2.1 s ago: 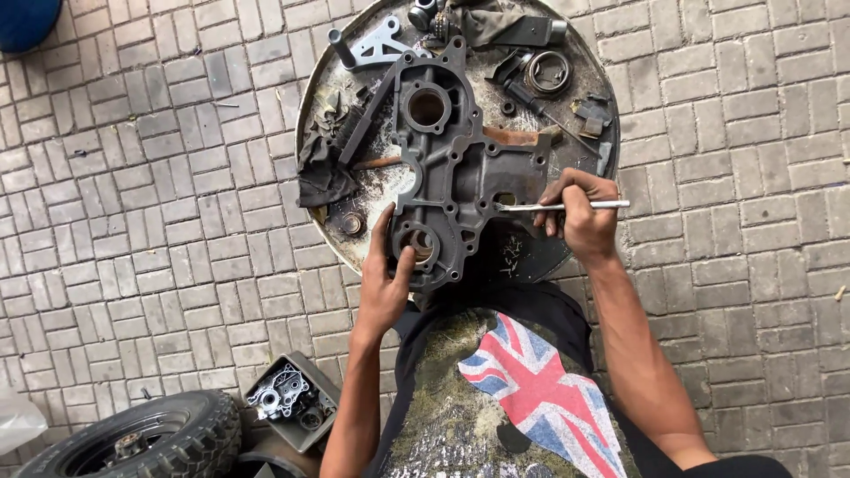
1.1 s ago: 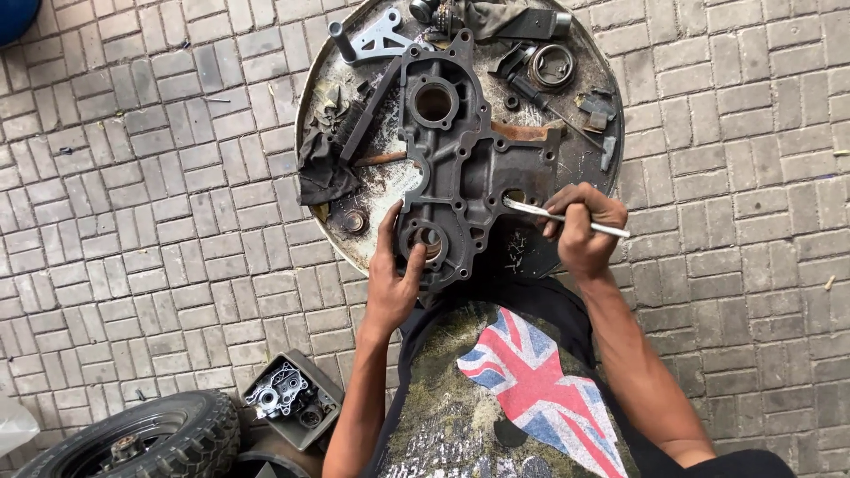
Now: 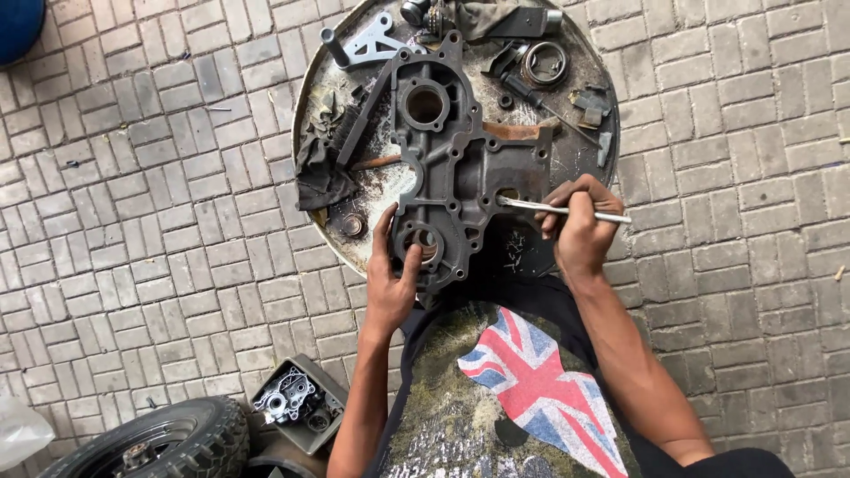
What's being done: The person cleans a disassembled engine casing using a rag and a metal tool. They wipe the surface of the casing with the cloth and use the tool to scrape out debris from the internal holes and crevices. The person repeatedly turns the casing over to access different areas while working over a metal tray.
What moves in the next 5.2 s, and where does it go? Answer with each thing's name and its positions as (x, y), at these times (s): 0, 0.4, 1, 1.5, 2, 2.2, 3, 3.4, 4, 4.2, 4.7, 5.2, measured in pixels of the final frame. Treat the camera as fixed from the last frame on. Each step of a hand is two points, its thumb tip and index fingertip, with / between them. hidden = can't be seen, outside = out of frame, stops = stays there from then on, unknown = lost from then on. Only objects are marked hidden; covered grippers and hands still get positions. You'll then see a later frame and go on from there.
thin metal scraping tool: (564, 210) (567, 206) (567, 205) (566, 203) (568, 202) (566, 208) (560, 213) (554, 209) (568, 198) (564, 202) (563, 183) (563, 186)
right hand: (564, 197)/(553, 209) (568, 193)/(554, 206) (567, 192)/(560, 205) (565, 191)/(558, 204) (567, 188)/(556, 202) (567, 191)/(550, 206) (567, 197)/(548, 212) (554, 193)/(536, 214) (570, 179)/(555, 201) (561, 183)/(552, 208) (564, 167)/(549, 187) (565, 168)/(551, 190)

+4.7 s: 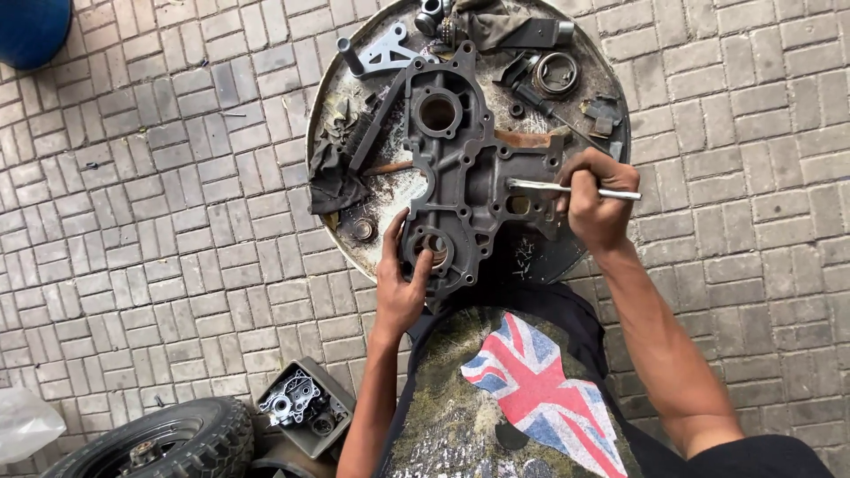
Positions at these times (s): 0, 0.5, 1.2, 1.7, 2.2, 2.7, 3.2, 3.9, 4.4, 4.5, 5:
thin metal scraping tool: (574, 189) (574, 191) (573, 195) (566, 195) (553, 190) (543, 198) (539, 197) (601, 191) (578, 197) (577, 212) (577, 212)
dark wiping rag: hidden hidden hidden hidden hidden hidden hidden hidden (433, 295) (432, 297) (493, 330)
left hand: (426, 250)/(402, 205) (428, 250)/(404, 206) (429, 252)/(405, 209) (428, 250)/(404, 207) (431, 251)/(406, 207) (427, 250)/(404, 206) (428, 250)/(402, 206) (384, 256)/(386, 218) (449, 295)/(436, 291) (442, 296)/(433, 295) (495, 354)/(507, 337)
right hand: (574, 173)/(559, 192) (576, 174)/(562, 196) (568, 181)/(553, 201) (560, 181)/(547, 201) (548, 172)/(536, 191) (532, 188)/(496, 183) (522, 182)/(503, 193) (593, 181)/(587, 189) (566, 253)/(558, 209) (572, 260)/(565, 218) (534, 321)/(490, 281)

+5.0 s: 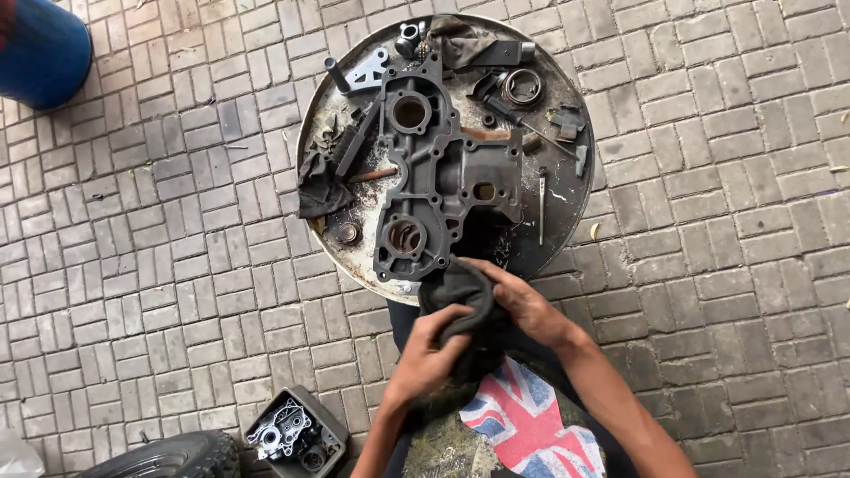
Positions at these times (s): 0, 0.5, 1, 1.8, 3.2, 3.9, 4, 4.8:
thin metal scraping tool: (542, 206) hidden hidden hidden hidden (478, 179) (439, 199) (420, 170)
dark wiping rag: (462, 308) (500, 217) (502, 211) (507, 203) hidden hidden hidden hidden
left hand: (466, 333)/(478, 317) (519, 312)/(505, 250) (502, 293)/(500, 238) (488, 287)/(507, 242) (420, 280)/(423, 281) (340, 263)/(349, 236) (373, 254)/(362, 225) (401, 236)/(370, 209)
right hand: (496, 290)/(459, 263) (481, 189)/(474, 177) (476, 171)/(480, 168) (487, 149)/(488, 144) (546, 216)/(544, 193) (479, 203)/(464, 165) (425, 225)/(422, 201) (405, 174)/(382, 190)

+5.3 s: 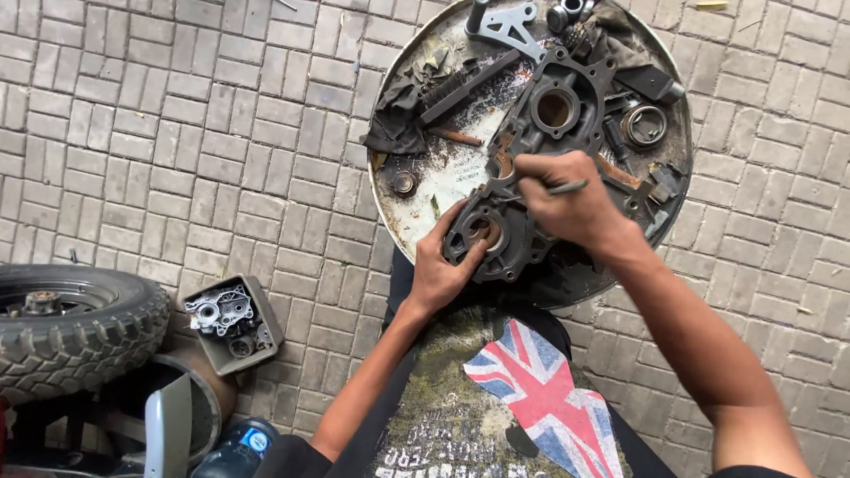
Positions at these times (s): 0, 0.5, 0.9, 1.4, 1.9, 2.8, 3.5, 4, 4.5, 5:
thin metal scraping tool: (549, 191) (552, 205) (543, 204) (523, 215) (519, 244) (535, 229) (531, 200) (523, 207) (543, 187) (555, 198)
right hand: (533, 185)/(508, 190) (532, 202)/(509, 211) (527, 192)/(514, 213) (510, 201)/(495, 210) (511, 219)/(493, 232) (529, 207)/(508, 215) (522, 190)/(497, 188) (511, 196)/(480, 178) (530, 183)/(497, 171) (532, 193)/(512, 208)

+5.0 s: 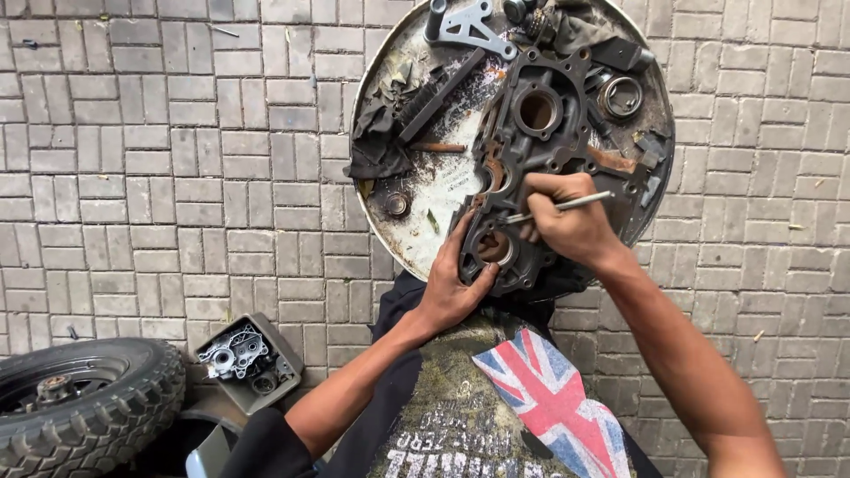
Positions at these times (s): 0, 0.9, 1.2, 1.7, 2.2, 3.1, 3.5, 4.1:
thin metal scraping tool: (559, 207) (530, 253) (539, 255) (525, 233) (541, 182) (508, 211) (529, 193) (529, 187)
right hand: (534, 205)/(519, 224) (517, 225)/(507, 248) (525, 221)/(513, 243) (506, 223)/(495, 232) (524, 183)/(495, 188) (489, 210)/(483, 228) (514, 192)/(491, 207) (511, 186)/(489, 196)

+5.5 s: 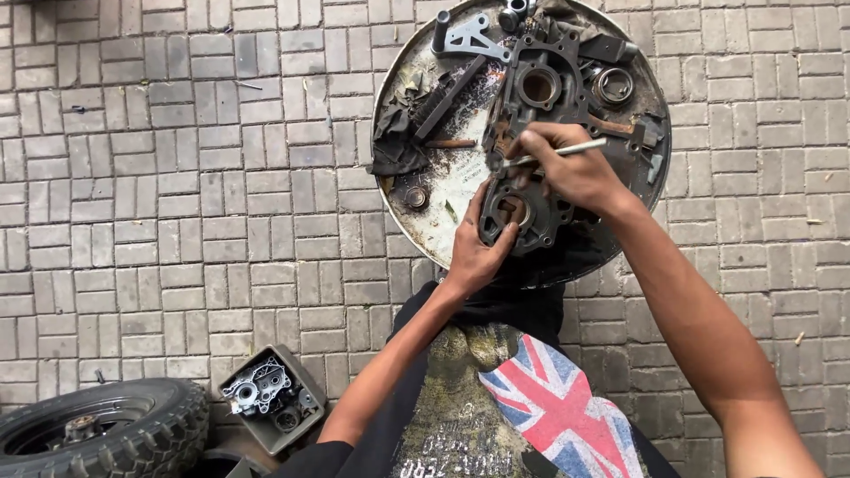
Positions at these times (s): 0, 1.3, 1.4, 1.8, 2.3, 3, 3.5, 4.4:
thin metal scraping tool: (555, 153) (550, 168) (548, 164) (528, 156) (530, 143) (524, 167) (526, 171) (512, 158)
left hand: (515, 226)/(488, 178) (473, 213)/(486, 175) (478, 216)/(474, 176) (504, 230)/(486, 182) (504, 233)/(488, 184) (498, 228)/(489, 185) stops
right hand: (525, 136)/(508, 158) (521, 164)/(513, 181) (521, 161)/(515, 178) (506, 156)/(515, 168) (507, 156)/(520, 172) (507, 170)/(507, 182) (505, 171)/(498, 182) (492, 167)/(508, 183)

